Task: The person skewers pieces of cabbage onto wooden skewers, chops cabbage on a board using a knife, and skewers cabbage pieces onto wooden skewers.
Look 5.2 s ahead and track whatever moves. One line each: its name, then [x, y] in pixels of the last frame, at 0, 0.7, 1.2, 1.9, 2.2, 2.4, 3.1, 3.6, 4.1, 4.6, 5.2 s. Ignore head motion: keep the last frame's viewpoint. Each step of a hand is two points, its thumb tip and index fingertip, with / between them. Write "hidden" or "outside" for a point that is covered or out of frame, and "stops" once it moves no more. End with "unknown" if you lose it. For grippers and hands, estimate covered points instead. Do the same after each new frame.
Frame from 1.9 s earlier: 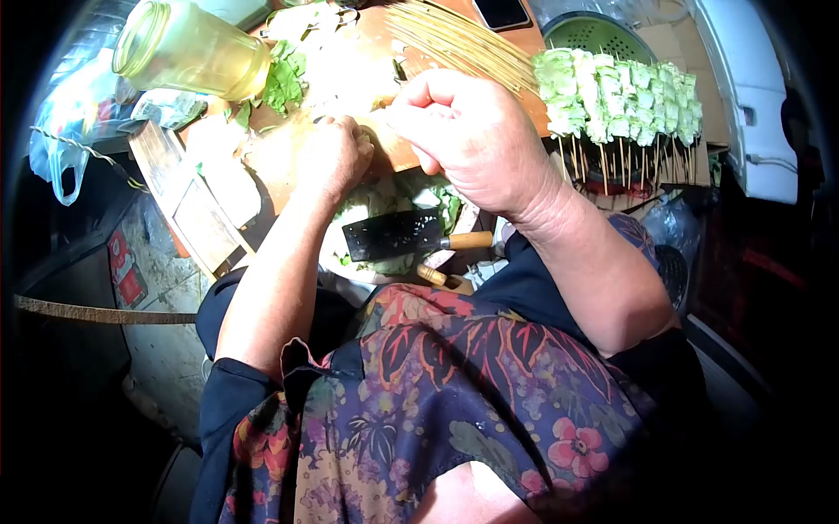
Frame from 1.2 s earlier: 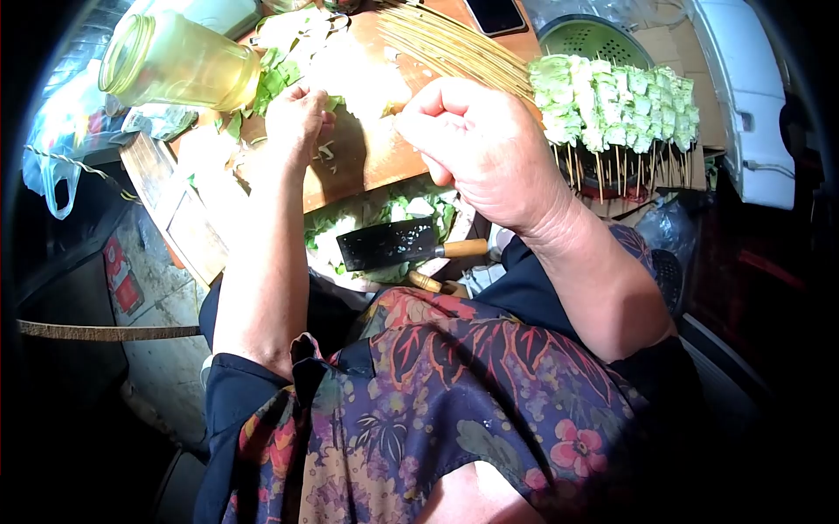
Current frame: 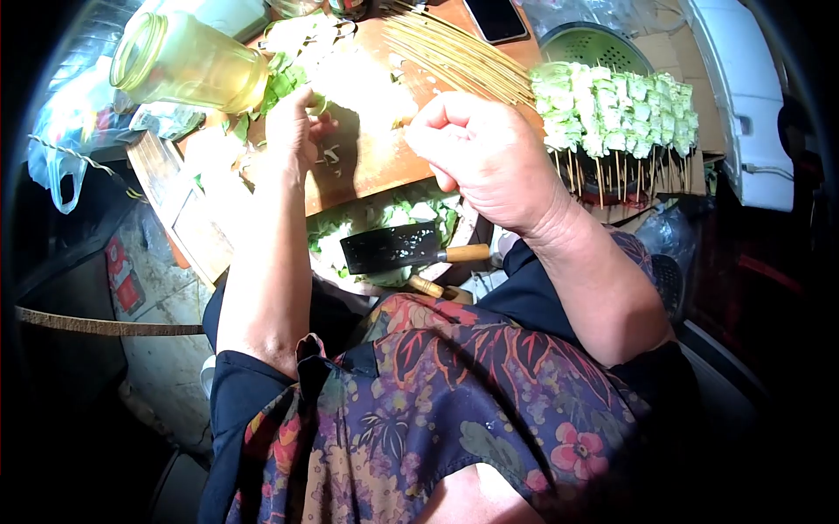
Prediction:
wooden skewer with cabbage pieces: [368, 96] [340, 160] [333, 157] [343, 134] [351, 128] [356, 123] [433, 72] [403, 109] [341, 155] [343, 157] [337, 140]
small cabbage leaf piece: [319, 101] [260, 105] [252, 93] [310, 96] [315, 98] [320, 93] hidden hidden hidden hidden hidden
small cabbage leaf piece: hidden hidden hidden hidden hidden hidden [372, 89] [337, 78] [270, 90] stops
left hand: [314, 88]/[320, 95] [246, 103]/[253, 96] [243, 100]/[239, 87] [282, 109]/[289, 85] [292, 113]/[308, 82] [300, 104]/[309, 68] [374, 99]/[369, 104] [338, 83]/[330, 86] [266, 96]/[259, 89] [260, 96]/[259, 83] [249, 89]/[250, 76]
right hand: [419, 140]/[415, 149] [389, 197]/[396, 202] [382, 195]/[390, 203] [387, 184]/[390, 195] unknown

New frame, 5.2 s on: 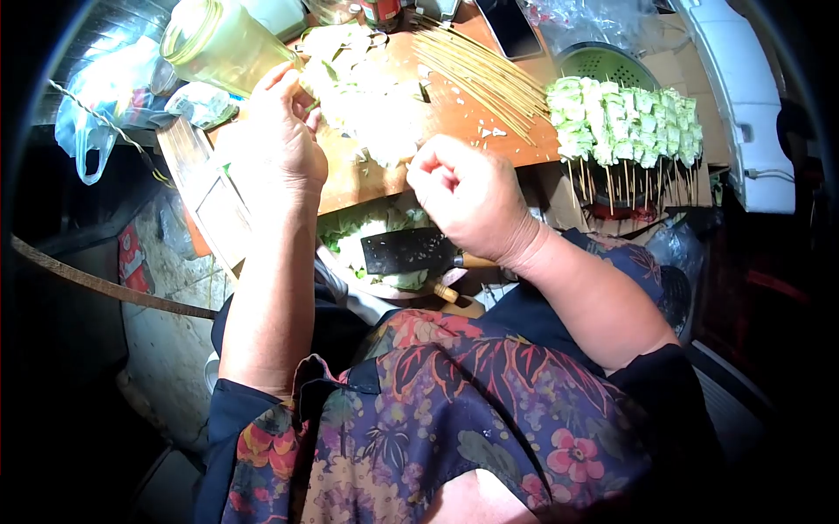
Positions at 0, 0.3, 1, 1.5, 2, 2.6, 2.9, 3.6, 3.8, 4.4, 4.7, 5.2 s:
wooden skewer with cabbage pieces: [367, 127] [351, 145] [355, 159] [362, 152] [446, 139] [700, 121] [717, 156] [703, 139] [702, 137] [701, 146] hidden hidden
left hand: [291, 78]/[292, 68] [279, 92]/[319, 81] [284, 93]/[328, 101] [289, 92]/[332, 90] [322, 102]/[364, 103] [384, 122]/[391, 116] [386, 140]/[394, 136] [370, 204]/[371, 204] [381, 233]/[385, 232] [397, 275]/[404, 270] [380, 267]/[385, 265] [218, 251]/[223, 224]
right hand: [419, 172]/[425, 180] [412, 193]/[419, 192] [403, 202]/[409, 205] [411, 197]/[417, 200] [467, 180]/[476, 184] [686, 142]/[682, 145] [706, 182]/[703, 181] [695, 165]/[694, 164] [693, 163]/[692, 163] [691, 192]/[694, 190] [682, 219]/[682, 209] [613, 230]/[606, 216]

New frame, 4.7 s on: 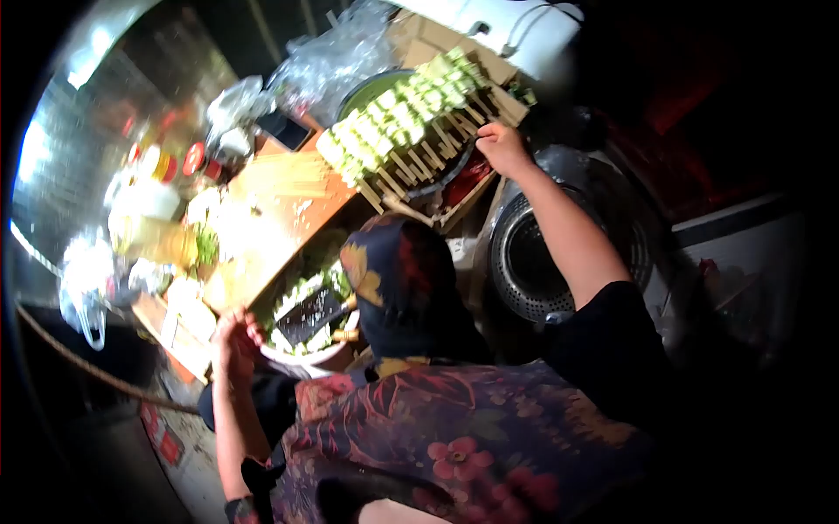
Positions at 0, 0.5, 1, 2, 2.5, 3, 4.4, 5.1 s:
cleaver with wooden handle: [315, 314] [315, 314] [317, 310] [296, 315] [194, 225] [237, 296] [234, 289] [238, 280]
large cabbage wedge: [197, 318] [197, 318] [197, 318] [204, 318] [209, 295] [228, 281] [238, 282] [241, 287]
left hand: [231, 314]/[240, 313] [159, 333]/[161, 322] [175, 340]/[171, 335] [198, 315]/[190, 303] [197, 287]/[194, 284] [231, 295]/[226, 290] [242, 292]/[226, 289] [234, 291]/[222, 287]
right hand: [476, 141]/[476, 134] [319, 208]/[321, 203] [352, 310]/[350, 302] [325, 310]/[322, 295] [237, 274]/[210, 248] [268, 305]/[258, 287] [266, 300]/[261, 287] [268, 291]/[265, 281]

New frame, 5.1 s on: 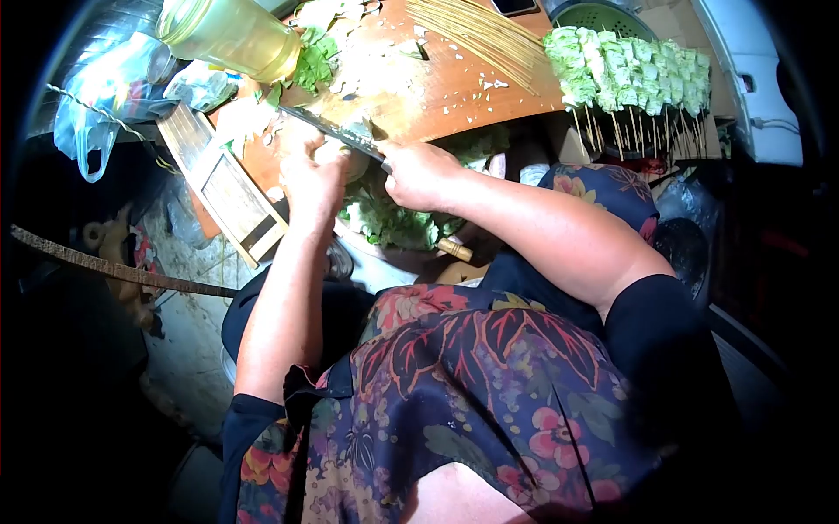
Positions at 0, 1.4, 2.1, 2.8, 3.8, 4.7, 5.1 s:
cleaver with wooden handle: [341, 135] [419, 93] [420, 86] stops
large cabbage wedge: [343, 147] [318, 156] [348, 150] [355, 150] [356, 150] [363, 153] [344, 132]
left hand: [339, 153]/[316, 139] [296, 144]/[290, 151] [352, 152]/[342, 142] [347, 157]/[348, 146] [349, 160]/[345, 142] [344, 150]/[347, 149] [313, 143]/[320, 136]
right hand: [398, 178]/[392, 158] [477, 125]/[461, 95] [377, 158]/[361, 132] [361, 164]/[357, 128] [353, 151]/[368, 123] [390, 161]/[374, 137] [377, 155]/[370, 127]

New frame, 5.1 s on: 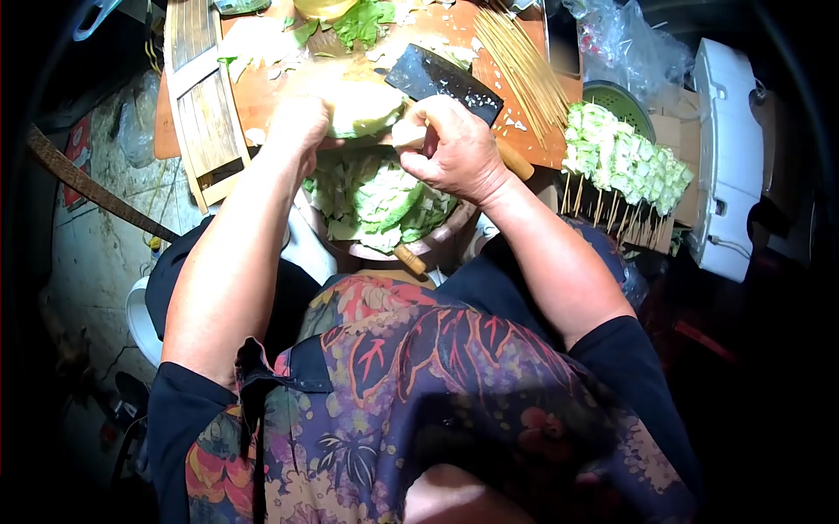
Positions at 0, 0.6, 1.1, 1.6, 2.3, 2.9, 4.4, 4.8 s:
cleaver with wooden handle: [452, 89] [452, 89] [450, 92] [445, 99] [417, 112] [439, 89] [421, 100] [415, 95]
large cabbage wedge: [359, 107] [321, 84] [336, 75] [347, 77] stops
small cabbage chunk: [409, 131] [378, 111] [403, 106] [403, 112] [404, 117] [408, 123] [397, 104] [393, 101]
left hand: [334, 104]/[342, 100] [321, 97]/[285, 69] [336, 63]/[324, 26] [384, 110]/[377, 99] [381, 110]/[383, 99] [376, 121]/[372, 103] [383, 104]/[378, 99] [377, 106]/[372, 102]
right hand: [408, 150]/[419, 119] [393, 124]/[380, 100] [475, 137]/[471, 113] [483, 153]/[487, 112] [460, 165]/[448, 143] [461, 150]/[457, 132] [441, 171]/[434, 159] [431, 163]/[422, 160]

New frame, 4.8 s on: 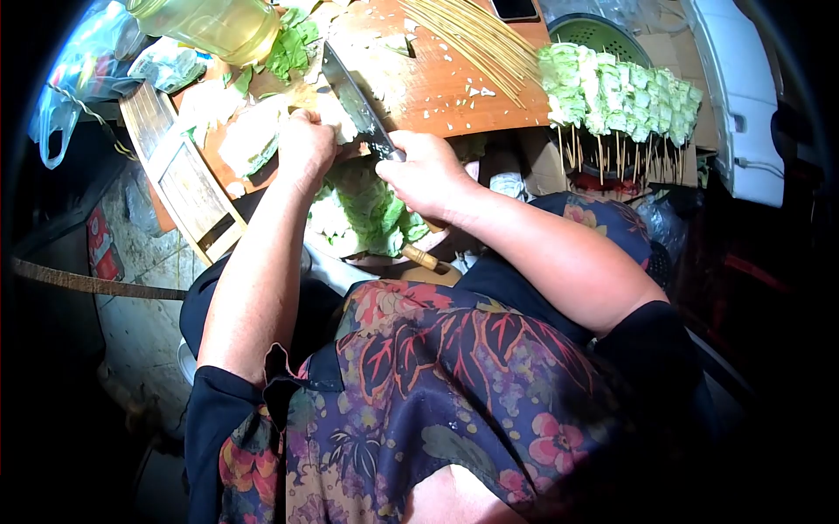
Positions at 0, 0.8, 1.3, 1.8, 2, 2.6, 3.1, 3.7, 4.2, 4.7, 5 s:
cleaver with wooden handle: [358, 105] [361, 109] [359, 129] [349, 121] [344, 122] [359, 103] [350, 117] [371, 107] [391, 97] [362, 112] [328, 127]
small cabbage chunk: [337, 119] [331, 113] [326, 115] [324, 121] [324, 124] [335, 121] [338, 122] [335, 103] [355, 88] hidden hidden
left hand: [333, 125]/[328, 122] [315, 116]/[306, 106] [314, 116]/[309, 113] [314, 122]/[306, 119] [316, 125]/[305, 119] [329, 129]/[317, 123] [338, 126]/[327, 126] [334, 104]/[331, 109] [342, 94]/[347, 102] [234, 103]/[224, 86] [258, 126]/[241, 120]
right hand: [387, 168]/[381, 167] [407, 169]/[401, 144] [421, 172]/[405, 150] [414, 143]/[402, 137] [401, 139]/[389, 132] [406, 155]/[400, 147] [401, 167]/[394, 153] [415, 165]/[412, 143] [436, 161]/[432, 137] [413, 173]/[407, 146] [385, 184]/[372, 152]

